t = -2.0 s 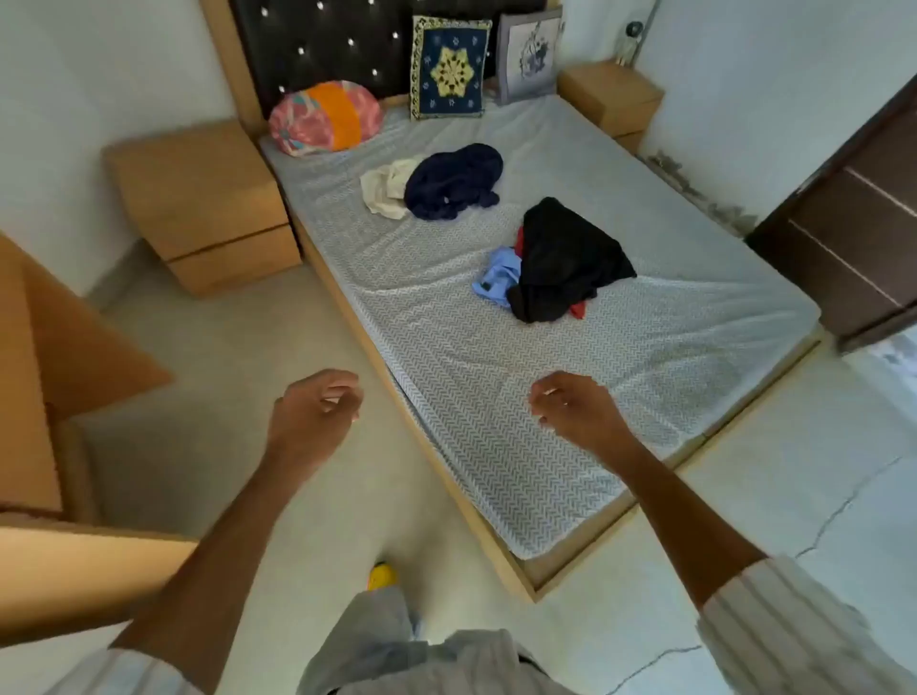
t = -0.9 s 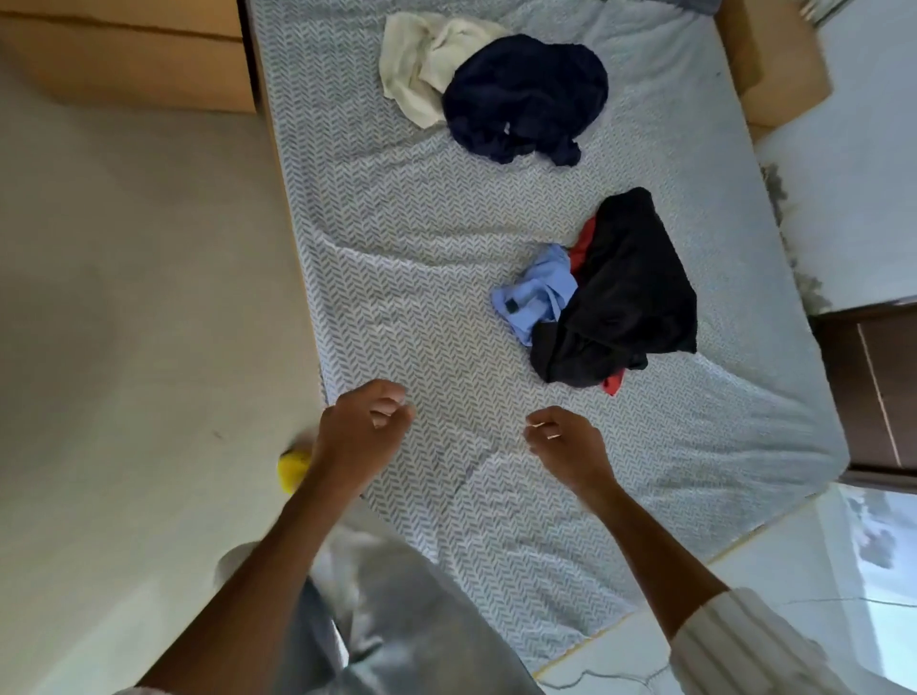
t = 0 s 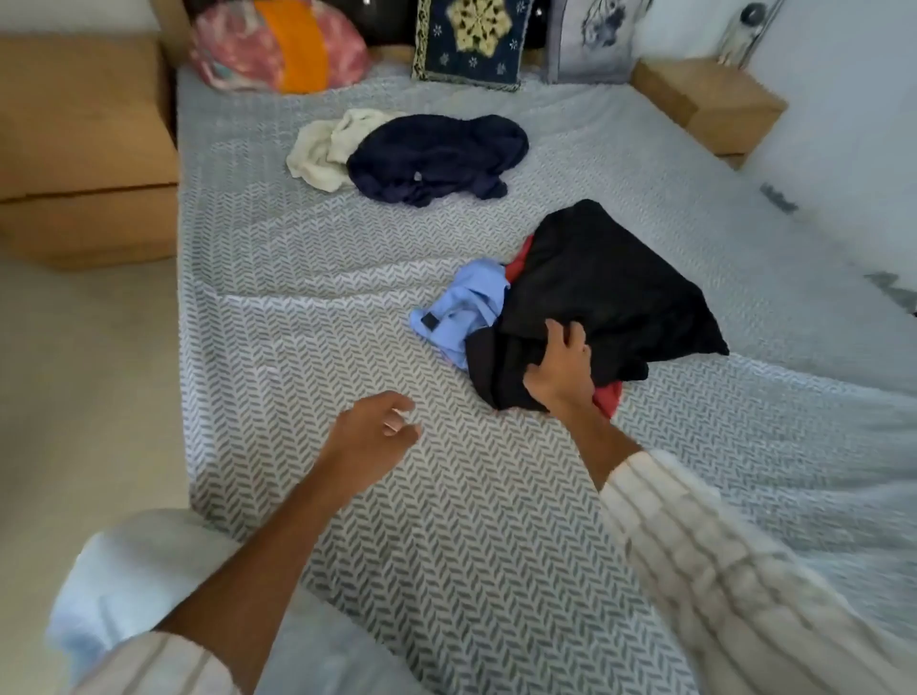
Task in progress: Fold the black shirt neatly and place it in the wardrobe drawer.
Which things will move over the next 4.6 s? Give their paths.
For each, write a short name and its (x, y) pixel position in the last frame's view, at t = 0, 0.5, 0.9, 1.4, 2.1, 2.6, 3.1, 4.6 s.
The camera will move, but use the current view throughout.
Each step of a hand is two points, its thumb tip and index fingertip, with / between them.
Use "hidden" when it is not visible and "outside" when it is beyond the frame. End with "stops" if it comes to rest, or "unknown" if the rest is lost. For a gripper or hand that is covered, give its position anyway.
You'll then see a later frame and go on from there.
black polo shirt: (599, 298) (596, 300) (586, 309) (442, 302) (260, 146) (263, 105) (283, 181) outside
left hand: (419, 428)/(415, 412) (455, 404)/(452, 388) (444, 346)/(439, 280) (270, 115)/(259, 134) outside unknown
right hand: (530, 373)/(549, 328) (566, 353)/(573, 348) (470, 306)/(465, 303) (439, 207)/(438, 204) outside outside outside outside

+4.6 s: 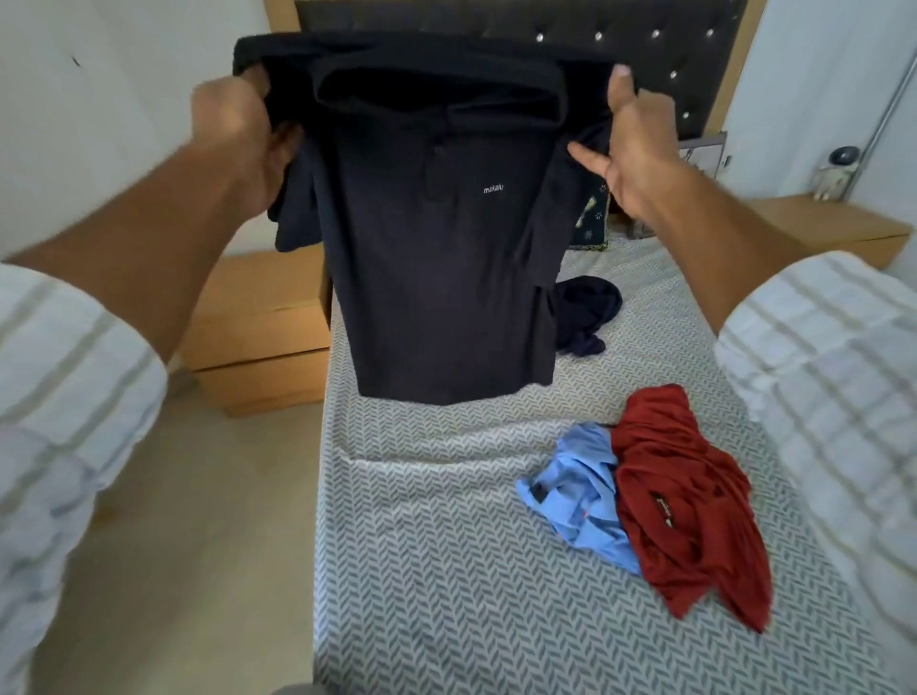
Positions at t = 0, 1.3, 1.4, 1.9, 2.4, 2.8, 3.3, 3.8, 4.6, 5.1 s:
black polo shirt: (441, 229) (510, 579) (507, 590) (499, 563) (505, 601) (506, 607) (513, 618) (504, 605) (488, 604) (505, 599)
left hand: (268, 95)/(291, 84) outside outside outside outside outside outside (333, 670)/(320, 686) (327, 660)/(308, 637) outside
right hand: (614, 80)/(598, 93) outside/(667, 664) outside outside/(586, 693) outside outside outside outside (553, 658)/(554, 648) (704, 622)/(704, 616)

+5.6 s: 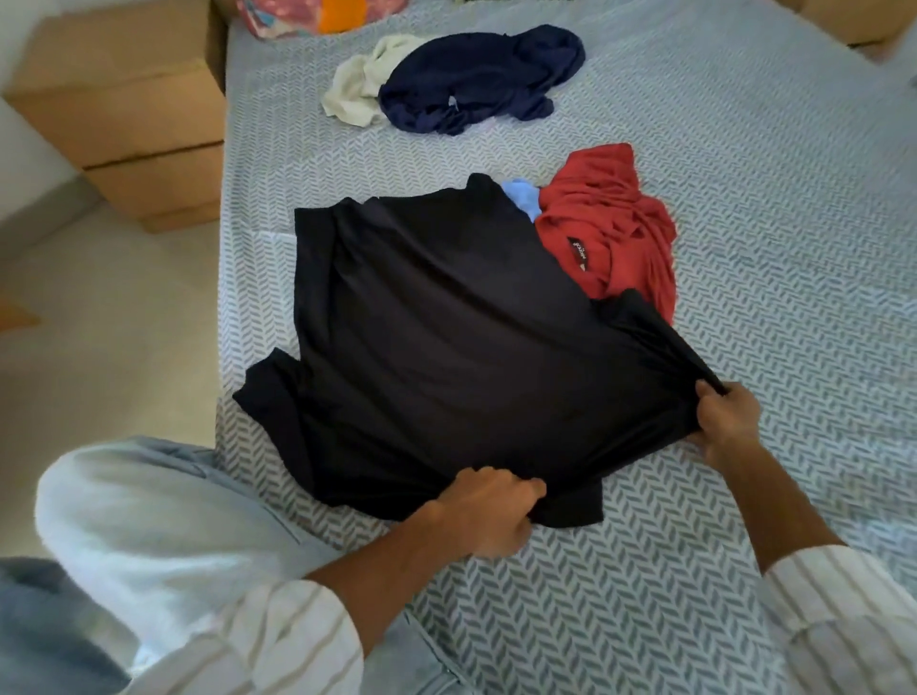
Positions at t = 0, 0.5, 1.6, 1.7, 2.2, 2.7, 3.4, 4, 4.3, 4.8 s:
black polo shirt: (458, 351) (477, 370) (461, 373) (457, 376) (447, 376) (446, 375) (403, 358) (390, 368) (384, 367) (374, 370)
left hand: (524, 514)/(530, 495) (463, 479)/(474, 453) (228, 462)/(209, 457) (220, 469)/(206, 460) (259, 452)/(245, 423) (293, 365)/(293, 358) (291, 353)/(294, 362) (281, 352)/(278, 368) (280, 340)/(277, 360) (287, 390)/(282, 410)
right hand: (696, 385)/(695, 393) (590, 439)/(609, 411) (374, 578)/(340, 556) (374, 591)/(334, 575) (325, 520)/(331, 496) (353, 356)/(350, 354) (307, 221)/(307, 223) (280, 248)/(288, 251) (254, 240)/(269, 243) (259, 236)/(264, 246)

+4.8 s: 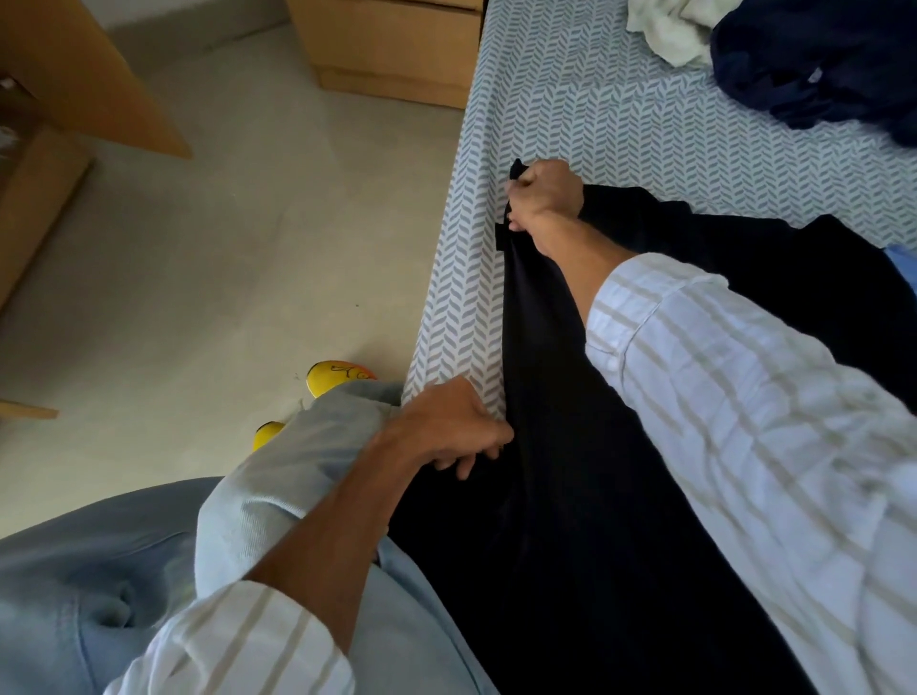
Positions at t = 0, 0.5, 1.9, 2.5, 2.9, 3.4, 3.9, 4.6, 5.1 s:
black polo shirt: (623, 451) (674, 442) (718, 443) (727, 434) (730, 434) (705, 411) (691, 406) (722, 445) (713, 443)
light blue shirt: (903, 264) (903, 264) (896, 272) (911, 302) outside outside outside outside outside
left hand: (511, 432)/(493, 454) (460, 468)/(441, 480) (675, 429)/(683, 352) (664, 425)/(681, 341) (671, 426)/(683, 345) (669, 423)/(676, 356) (667, 419)/(676, 351) (675, 417)/(699, 351) (663, 398)/(689, 343)
right hand: (513, 181)/(512, 196) (490, 318)/(500, 290) outside/(912, 294) outside outside (912, 214)/(916, 216) (876, 238)/(875, 231) outside outside

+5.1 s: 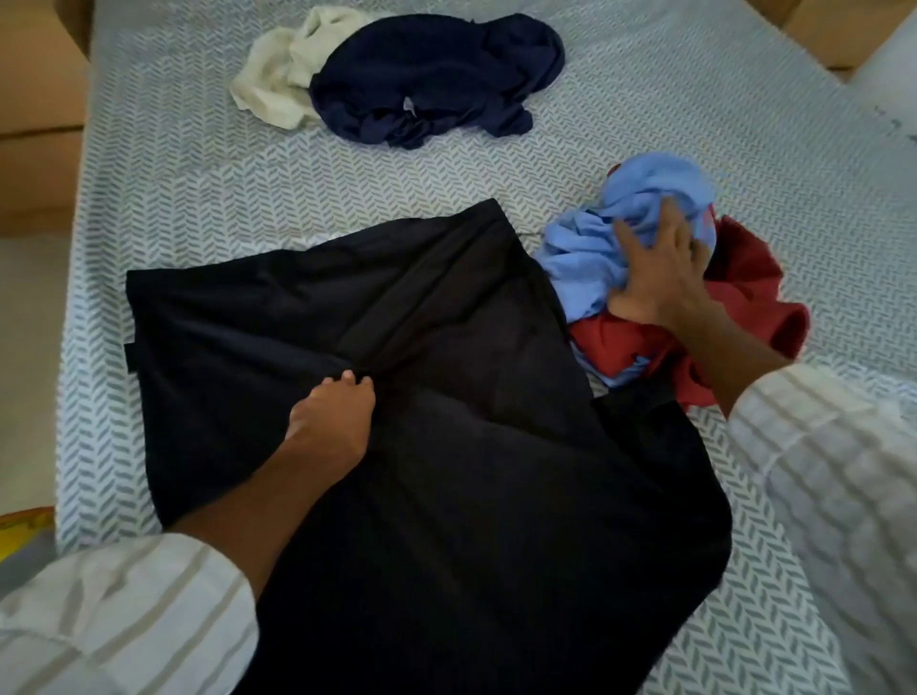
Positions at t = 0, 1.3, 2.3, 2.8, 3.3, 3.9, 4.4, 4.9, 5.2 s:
black polo shirt: (415, 451) (407, 429) (401, 435) (413, 461) (398, 503) (391, 519) (404, 525) (409, 526) (402, 512)
red shirt: (731, 301) (712, 297) (712, 297) (712, 297) (712, 297) (712, 297) (712, 297) (733, 318) (717, 298)
light blue shirt: (616, 236) (616, 198) stops
left hand: (349, 435)/(361, 371) (352, 433)/(361, 400) (347, 429)/(360, 393) (372, 495)/(365, 399) outside/(494, 688) outside outside outside outside
right hand: (604, 297)/(614, 225) (517, 184)/(550, 180) (520, 295)/(545, 273) (593, 403)/(606, 394) (744, 460)/(749, 448) (758, 541)/(760, 539) (701, 420)/(714, 396) (783, 444)/(797, 438) (743, 480)/(748, 480)

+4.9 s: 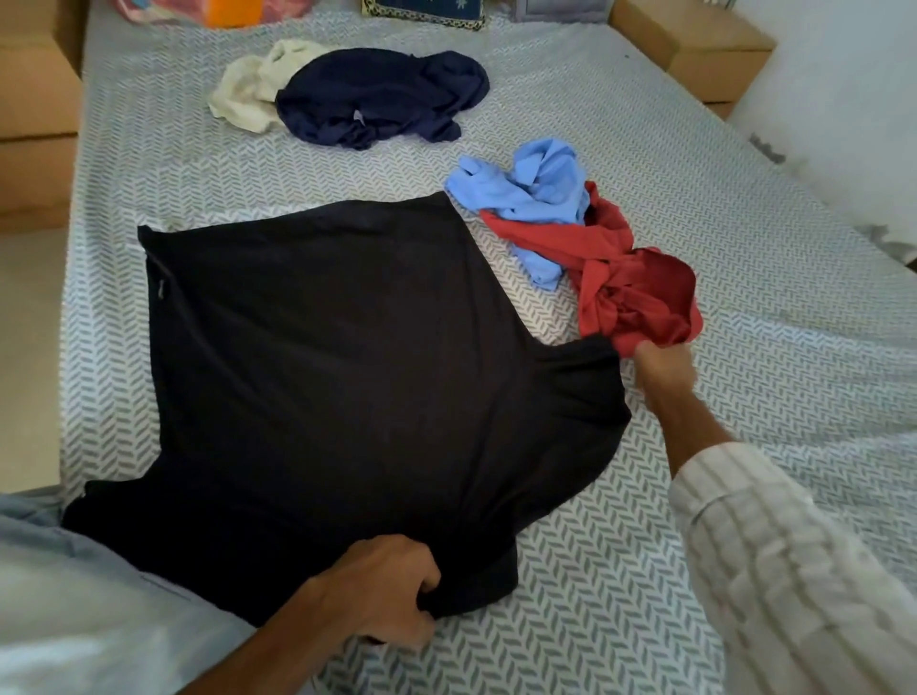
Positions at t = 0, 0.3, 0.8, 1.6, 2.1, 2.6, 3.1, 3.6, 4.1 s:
black polo shirt: (351, 394) (348, 393) (349, 395) (371, 394) (360, 410) (330, 409) (308, 417) (288, 391) (276, 400)
left hand: (420, 620)/(405, 601) (440, 608)/(440, 609) (437, 614)/(453, 594) (460, 625)/(463, 600) (190, 505)/(185, 465) (82, 533)/(65, 529) (172, 458)/(156, 457) (167, 476)/(143, 483) (172, 460)/(153, 481)
right hand: (634, 344)/(651, 346) (608, 373)/(615, 377) (660, 405)/(673, 387) (569, 389)/(586, 352) (294, 618)/(304, 575) (278, 667)/(273, 663) (171, 325)/(162, 336) (155, 257)/(167, 249) (138, 239)/(153, 232)

